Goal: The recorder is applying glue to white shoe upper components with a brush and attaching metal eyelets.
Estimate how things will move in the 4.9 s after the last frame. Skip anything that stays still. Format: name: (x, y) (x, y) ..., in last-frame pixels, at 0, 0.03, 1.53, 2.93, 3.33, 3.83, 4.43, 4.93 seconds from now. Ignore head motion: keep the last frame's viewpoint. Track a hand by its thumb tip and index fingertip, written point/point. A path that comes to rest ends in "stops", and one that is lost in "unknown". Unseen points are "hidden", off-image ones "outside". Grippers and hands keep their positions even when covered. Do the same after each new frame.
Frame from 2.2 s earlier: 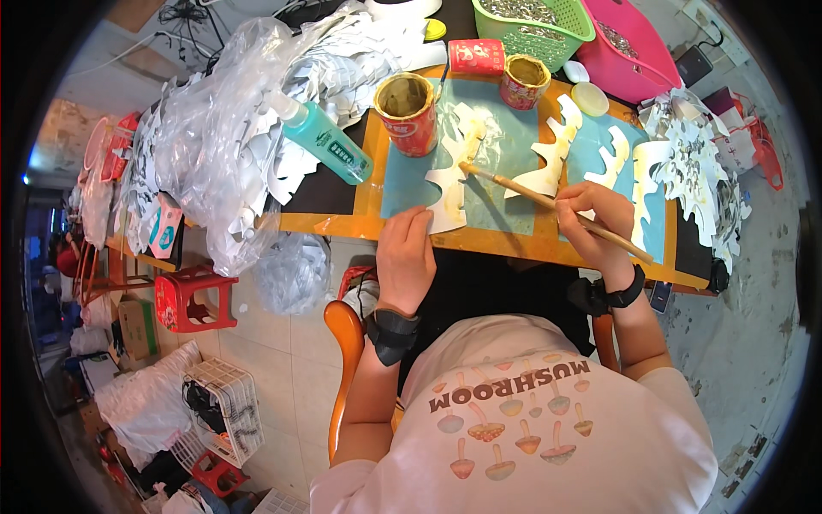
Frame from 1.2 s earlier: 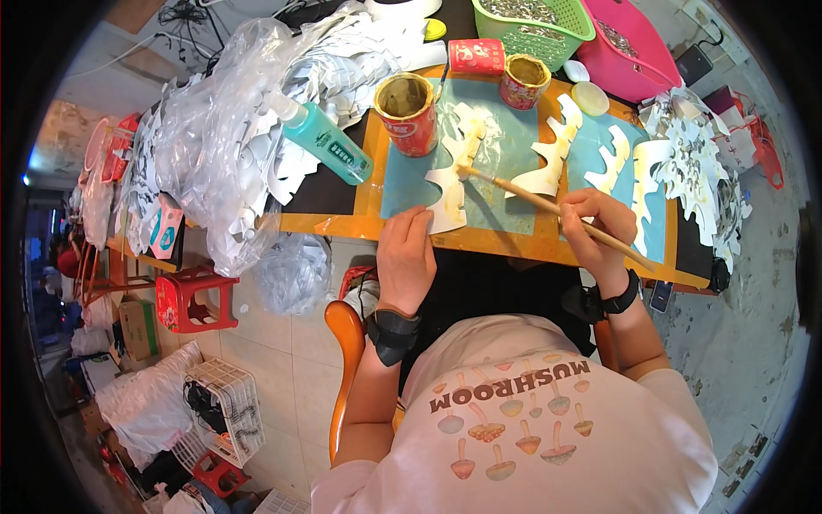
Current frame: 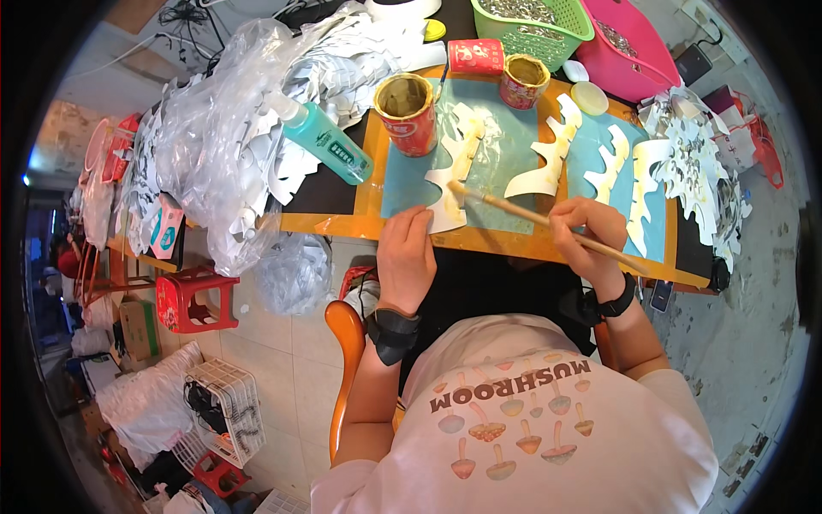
wooden glue brush: (548, 224) (547, 226) (566, 82) (554, 200) (554, 197) (559, 204) (561, 205) (561, 215)
right hand: (560, 215)/(568, 224) (560, 218)/(568, 227) (597, 53)/(593, 63) (564, 207)/(566, 204) (573, 189)/(568, 192) (583, 189)/(575, 199) (587, 190)/(579, 200) (586, 197)/(578, 209)

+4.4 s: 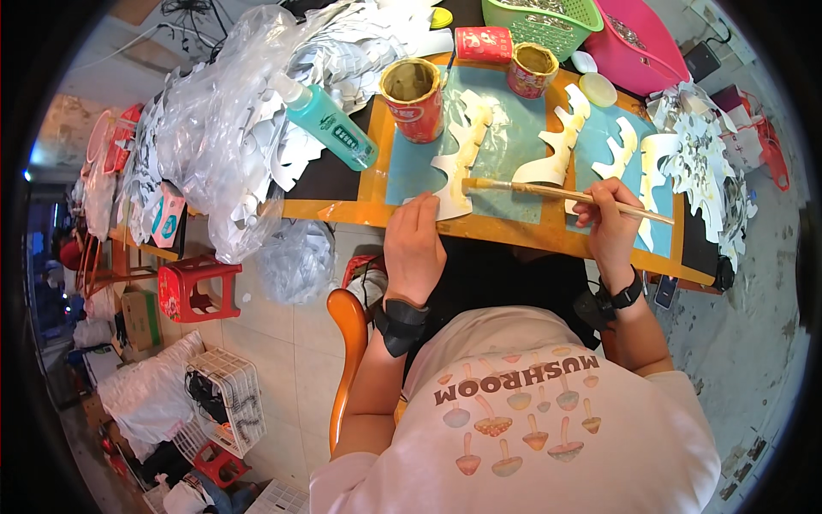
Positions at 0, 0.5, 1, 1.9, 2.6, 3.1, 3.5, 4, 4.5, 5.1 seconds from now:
wooden glue brush: (569, 195) (569, 206) (563, 206) (563, 214) (570, 199) (571, 202) (568, 208) (568, 219) stops
right hand: (595, 181)/(587, 191) (594, 188)/(586, 200) (588, 191)/(580, 201) (582, 198)/(579, 211) (590, 188)/(585, 200) (596, 188)/(589, 203) (593, 195)/(588, 209) (591, 202)/(586, 215) stops

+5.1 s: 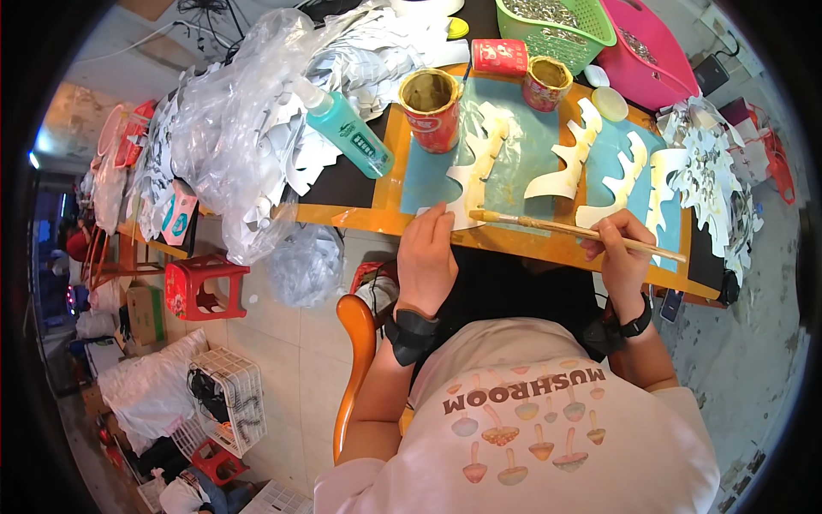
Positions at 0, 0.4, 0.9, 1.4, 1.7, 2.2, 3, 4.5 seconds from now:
wooden glue brush: (579, 231) (581, 231) (591, 230) (587, 224) (585, 238) (598, 184) (588, 173) (564, 204)
right hand: (600, 220)/(595, 230) (600, 218)/(594, 229) (613, 218)/(606, 229) (618, 220)/(609, 228) (608, 222)/(601, 233) (614, 182)/(607, 188) (597, 164)/(590, 173) (572, 208)/(578, 196)

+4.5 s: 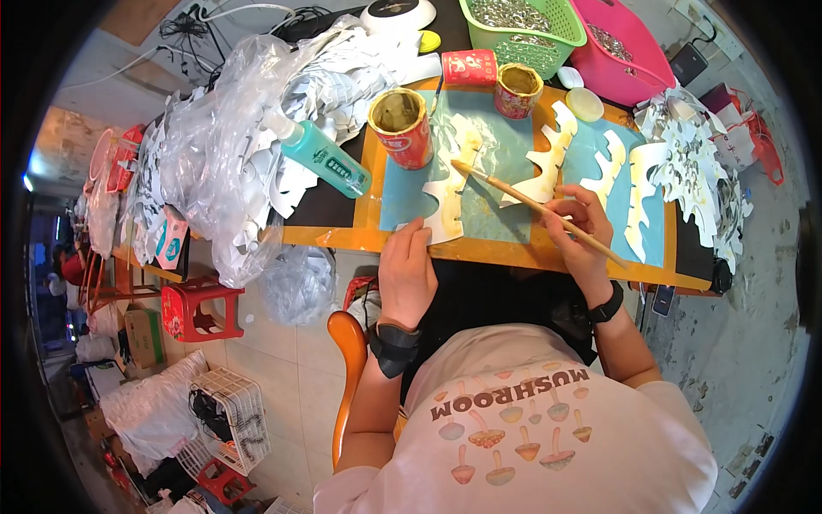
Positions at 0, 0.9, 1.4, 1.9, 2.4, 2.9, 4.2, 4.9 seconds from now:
wooden glue brush: (541, 209) (596, 154) (536, 57) (496, 17) (394, 60) (492, 22) (511, 65) (663, 130)
white notched shoe upper piece: (452, 182) (452, 182) (452, 183) (393, 208) stops
white notched shoe upper piece: hidden hidden hidden hidden hidden (240, 172) (371, 321) (484, 168)
left hand: (420, 249)/(427, 232) (420, 248)/(427, 232) (416, 240)/(404, 215) (339, 220)/(321, 211) (295, 207)/(288, 199) (246, 194)/(226, 186) (330, 288)/(348, 257) (472, 208)/(453, 155)
right hand: (549, 213)/(555, 201) (612, 172)/(613, 166) (551, 64)/(546, 46) (510, 2)/outside (384, 90)/(395, 84) outside (570, 67)/(552, 57) (697, 172)/(690, 161)

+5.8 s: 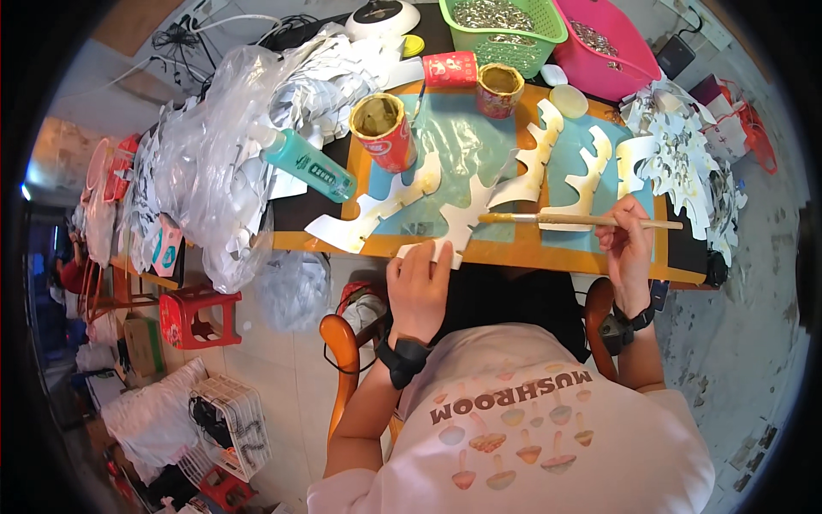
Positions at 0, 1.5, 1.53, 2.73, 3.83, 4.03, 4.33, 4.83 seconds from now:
wooden glue brush: (581, 220) (565, 217) (565, 215) (383, 59) (547, 49) (576, 10) (562, 91) (549, 240)
left hand: (434, 271)/(449, 246) (431, 269)/(437, 260) stops
right hand: (620, 208)/(616, 216) (569, 213)/(560, 217) (570, 210)/(561, 214) (361, 76)/(395, 86) (596, 31)/(575, 34) (619, 33)/(594, 19) (622, 100)/(604, 79) (568, 239)/(565, 234)

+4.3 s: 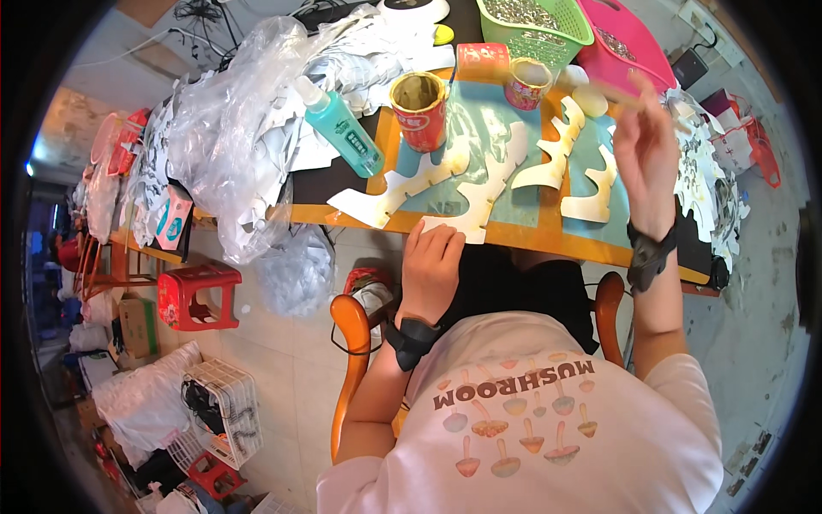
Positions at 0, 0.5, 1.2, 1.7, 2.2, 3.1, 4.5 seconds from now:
wooden glue brush: (593, 87) (571, 229) (577, 231) (580, 236) (579, 233) (574, 219) (580, 219)
right hand: (648, 101)/(632, 81) (589, 228)/(586, 223) (596, 227)/(592, 226) (602, 231)/(597, 230) (602, 231)/(598, 230) (599, 210)/(592, 209) (596, 217)/(590, 213)

